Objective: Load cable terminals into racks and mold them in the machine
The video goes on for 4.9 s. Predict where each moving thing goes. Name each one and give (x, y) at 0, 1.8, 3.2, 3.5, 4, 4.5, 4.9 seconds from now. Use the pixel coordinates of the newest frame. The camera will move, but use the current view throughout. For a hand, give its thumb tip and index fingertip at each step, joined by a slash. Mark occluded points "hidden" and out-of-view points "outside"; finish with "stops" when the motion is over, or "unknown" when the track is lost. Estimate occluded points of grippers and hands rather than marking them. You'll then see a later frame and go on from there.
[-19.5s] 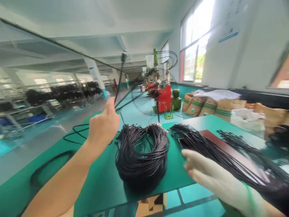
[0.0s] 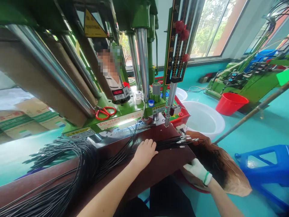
bunch of black cables with silver terminals: (165, 145) hidden (154, 184) (157, 183) (141, 169) (138, 176) (147, 180)
long metal terminal rack: (141, 128) (141, 128) (141, 128) (141, 128) (142, 127) (148, 133) (155, 141)
left hand: (157, 152)/(155, 145) (151, 136)/(151, 138) (161, 163)/(164, 172) (165, 161)/(164, 168) (144, 146)/(144, 151) (142, 148)/(145, 152) (160, 154)/(156, 158)

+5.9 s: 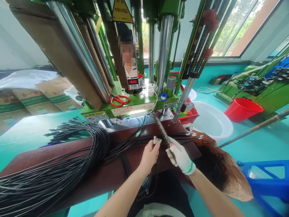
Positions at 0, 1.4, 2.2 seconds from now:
long metal terminal rack: (164, 135) (160, 137) (156, 137)
left hand: (161, 142)/(159, 147) (162, 144)/(157, 149) (155, 141)/(153, 146)

